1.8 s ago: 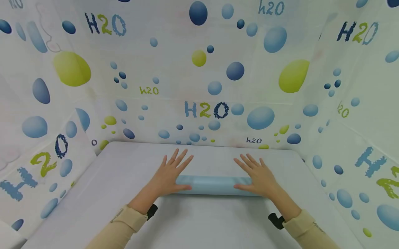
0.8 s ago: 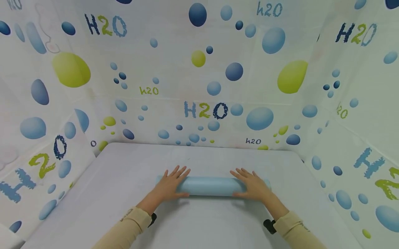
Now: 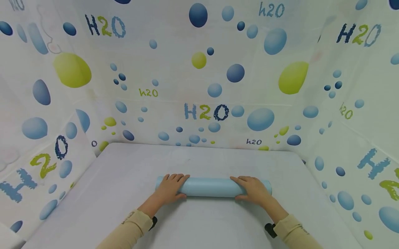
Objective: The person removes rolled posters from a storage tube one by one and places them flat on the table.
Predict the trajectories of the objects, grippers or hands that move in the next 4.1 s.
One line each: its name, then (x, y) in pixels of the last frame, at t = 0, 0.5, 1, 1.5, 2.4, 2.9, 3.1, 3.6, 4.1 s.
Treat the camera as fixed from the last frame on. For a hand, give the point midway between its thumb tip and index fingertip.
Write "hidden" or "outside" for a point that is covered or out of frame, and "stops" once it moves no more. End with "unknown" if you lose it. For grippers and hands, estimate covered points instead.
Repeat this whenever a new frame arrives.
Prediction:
light blue storage tube: (214, 187) (214, 187) (222, 191) (231, 197) stops
left hand: (183, 185) (183, 186) (191, 190) (198, 196) unknown
right hand: (228, 188) (229, 189) (237, 193) (246, 198) (246, 199) (230, 199) (223, 199) (215, 199) (215, 199)

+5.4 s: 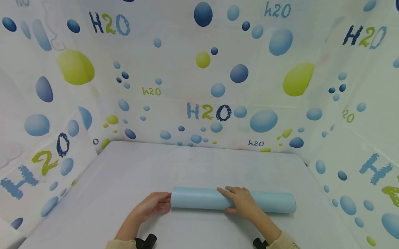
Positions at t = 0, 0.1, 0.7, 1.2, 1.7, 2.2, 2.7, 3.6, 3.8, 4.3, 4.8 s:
white-backed photo poster: hidden hidden hidden (169, 197) (165, 197) (161, 197) (159, 197) (158, 196) (158, 197) (158, 197) (164, 197)
left hand: (166, 194) (167, 195) (168, 196) (164, 198) (157, 197) (146, 196) (142, 194) (166, 196) (166, 197) stops

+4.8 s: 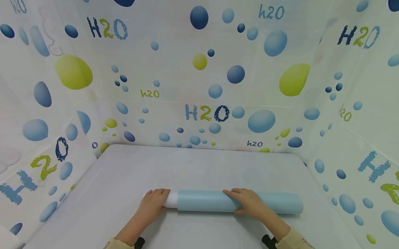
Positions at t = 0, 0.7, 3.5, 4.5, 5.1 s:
light blue storage tube: (240, 202) (259, 204) (293, 203) stops
white-backed photo poster: (163, 199) (170, 199) (172, 197) (194, 199) (200, 200)
left hand: (162, 200) (155, 200) (154, 200) (175, 200) (180, 200)
right hand: (225, 203) (242, 204) (279, 184) (207, 192) (206, 199)

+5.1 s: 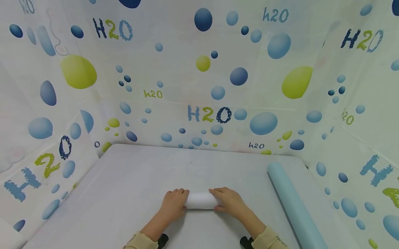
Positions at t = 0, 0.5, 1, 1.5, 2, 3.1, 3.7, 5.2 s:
white-backed photo poster: (201, 201) (201, 203) (204, 209) (214, 207) (212, 208) (207, 209) (203, 209) (201, 211)
left hand: (182, 201) (184, 207) (197, 213) (206, 211) (214, 195) (193, 203) (183, 211) unknown
right hand: (208, 200) (209, 197) (208, 191) (207, 190) (205, 189) (200, 197) (195, 206) (215, 209)

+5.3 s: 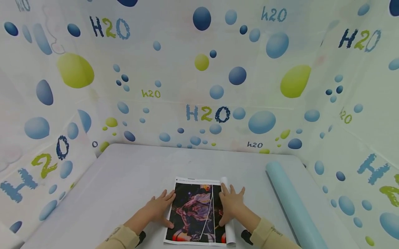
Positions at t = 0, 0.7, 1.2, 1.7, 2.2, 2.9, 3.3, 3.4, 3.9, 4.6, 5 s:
white-backed photo poster: (200, 210) (205, 210) (205, 210) (205, 210) (205, 211) (205, 208) (203, 203) (205, 201) (208, 194) (208, 199) (210, 200)
left hand: (169, 211) (161, 210) (161, 210) (161, 210) (161, 210) (169, 196) (180, 183) (183, 185) (198, 216) (189, 224) (186, 226)
right hand: (215, 209) (235, 210) (239, 211) (239, 211) (239, 211) (237, 215) (231, 221) (227, 222) (217, 226) (220, 215) (215, 192)

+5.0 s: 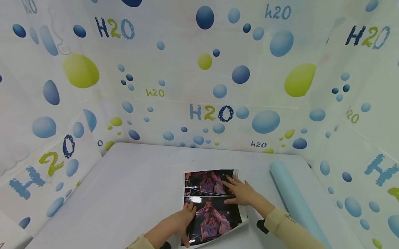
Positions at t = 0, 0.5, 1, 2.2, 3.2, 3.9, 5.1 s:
left hand: (189, 225) (188, 229) (188, 229) (187, 230) (194, 212) (201, 229) (203, 210)
right hand: (219, 191) (222, 185) (224, 186) (223, 187) (219, 226) (219, 224) (216, 212)

